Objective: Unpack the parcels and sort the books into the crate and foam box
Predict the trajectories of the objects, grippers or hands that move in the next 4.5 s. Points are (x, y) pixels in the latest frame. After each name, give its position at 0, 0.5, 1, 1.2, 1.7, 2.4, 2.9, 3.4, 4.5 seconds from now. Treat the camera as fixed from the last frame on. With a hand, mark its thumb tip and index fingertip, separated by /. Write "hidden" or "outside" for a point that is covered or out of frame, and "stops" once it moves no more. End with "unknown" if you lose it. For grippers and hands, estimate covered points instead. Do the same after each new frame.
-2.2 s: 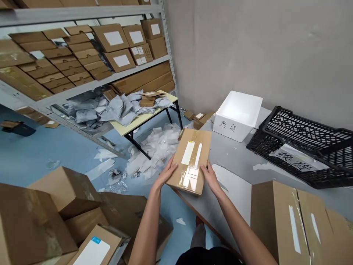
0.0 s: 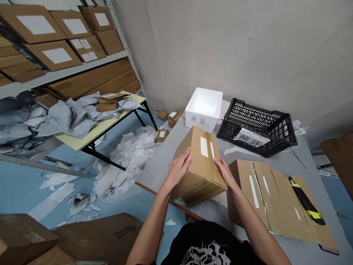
large taped cardboard box: (199, 166) (187, 157) (183, 176) (185, 176) (190, 174) (197, 176) (201, 174) (197, 171) (202, 160)
left hand: (190, 157)/(191, 148) (222, 133)/(212, 139) (210, 189)/(206, 175) (181, 173)/(175, 166) (188, 170)/(180, 159) (194, 173)/(191, 161) (182, 164)/(181, 157) (190, 161)/(189, 149) (190, 179)/(183, 166)
right hand: (215, 158)/(213, 156) (214, 150)/(204, 156) (211, 167)/(203, 173) (206, 166)/(204, 167) (214, 166)/(209, 166) (212, 163)/(209, 164) unknown

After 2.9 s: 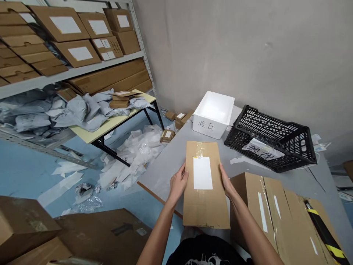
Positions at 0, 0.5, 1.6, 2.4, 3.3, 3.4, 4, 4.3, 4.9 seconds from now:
large taped cardboard box: (205, 184) (202, 179) (208, 169) (213, 185) (201, 174) (202, 180) (205, 172) (194, 166) (194, 159)
left hand: (187, 171)/(186, 163) (196, 170)/(195, 157) (193, 189)/(187, 175) (184, 214)/(185, 202) (188, 210)/(187, 199) (187, 218)/(186, 205) (182, 201)/(182, 188) (176, 195)/(176, 184) (254, 224)/(241, 204)

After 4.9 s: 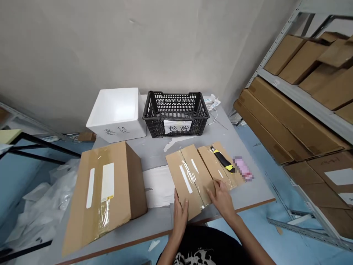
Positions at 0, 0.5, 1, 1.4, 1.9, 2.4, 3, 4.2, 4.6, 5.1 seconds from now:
medium taped cardboard box: (190, 179) (167, 174) (160, 175) stops
small taped cardboard box: (221, 167) (221, 167) (218, 168) (214, 171) (215, 171) (215, 173) (215, 173) (216, 173) (216, 172) hidden
yellow and black utility knife: (223, 160) (223, 160) (223, 160) (223, 160) (218, 158) (216, 152) (215, 153) (216, 156) stops
left hand: (186, 199)/(176, 189) (158, 191)/(148, 187) (212, 175)/(202, 168) (209, 174)/(202, 167) (211, 168)/(202, 159) stops
right hand: (209, 189)/(211, 181) (185, 191)/(184, 178) (230, 163)/(234, 157) (226, 174)/(227, 166) (220, 165)/(219, 157) (219, 156)/(216, 150) (220, 163)/(216, 151) (217, 168)/(216, 154) (217, 167)/(216, 156) (221, 167)/(220, 156)

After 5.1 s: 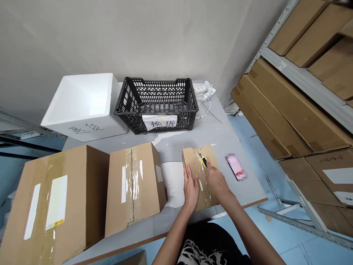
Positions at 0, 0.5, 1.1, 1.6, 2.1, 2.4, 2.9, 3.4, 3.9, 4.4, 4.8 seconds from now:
yellow and black utility knife: (205, 162) (203, 159) (202, 158) (204, 166) (214, 195) (218, 208) (221, 220) (250, 210) (232, 173) (226, 148) (232, 161)
right hand: (208, 173)/(208, 159) (209, 172)/(205, 156) (206, 172)/(202, 156) (208, 179)/(204, 166) (223, 209)/(211, 190) (228, 224)/(215, 202) (233, 241)/(216, 213) (249, 222)/(244, 209) (234, 172)/(229, 171) (226, 146)/(221, 146) (231, 158)/(223, 153)

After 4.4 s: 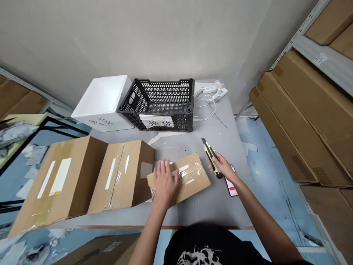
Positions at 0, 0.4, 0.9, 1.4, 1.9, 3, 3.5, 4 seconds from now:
small taped cardboard box: (179, 180) (180, 179) (179, 179) (179, 180) (179, 181) (179, 183) (182, 184) (189, 187)
yellow and black utility knife: (212, 159) (218, 174) (219, 175) (221, 177) (222, 180) (217, 161) (204, 162) hidden
left hand: (175, 172)/(167, 164) (182, 165)/(177, 161) (183, 165)/(177, 162) (182, 165)/(177, 162) (183, 165)/(177, 162) (184, 169)/(178, 163) (177, 183)/(171, 164) (185, 186)/(173, 173)
right hand: (211, 157)/(209, 156) (216, 171)/(211, 164) (217, 172)/(211, 165) (219, 174)/(212, 166) (220, 177)/(214, 169) (221, 168)/(218, 157) (207, 158)/(205, 154) (193, 175)/(211, 162)

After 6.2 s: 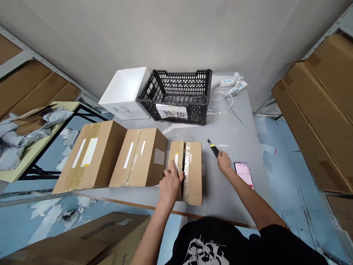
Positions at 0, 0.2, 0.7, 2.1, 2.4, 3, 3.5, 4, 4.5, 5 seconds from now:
small taped cardboard box: (185, 172) (191, 162) (192, 160) (195, 155) (196, 155) (195, 156) (197, 148) (195, 152) (194, 161) (194, 169)
yellow and black utility knife: (215, 149) (216, 150) (230, 184) (232, 185) (232, 189) (238, 177) (235, 175) (233, 171) (238, 171) (242, 171)
left hand: (180, 172)/(171, 162) (188, 161)/(175, 155) (201, 176)/(198, 173) (210, 157)/(206, 162) (210, 156)/(206, 161) (193, 184)/(195, 183) (214, 153)/(223, 143) (211, 157)/(219, 147) (209, 160)/(214, 149) (209, 165)/(212, 153)
right hand: (220, 158)/(218, 152) (221, 157)/(220, 151) (234, 187)/(230, 187) (234, 188)/(229, 177) (233, 193)/(227, 181) (243, 186)/(237, 175) (238, 181)/(235, 170) (237, 180)/(232, 169) (243, 180)/(237, 170) (249, 177)/(240, 168)

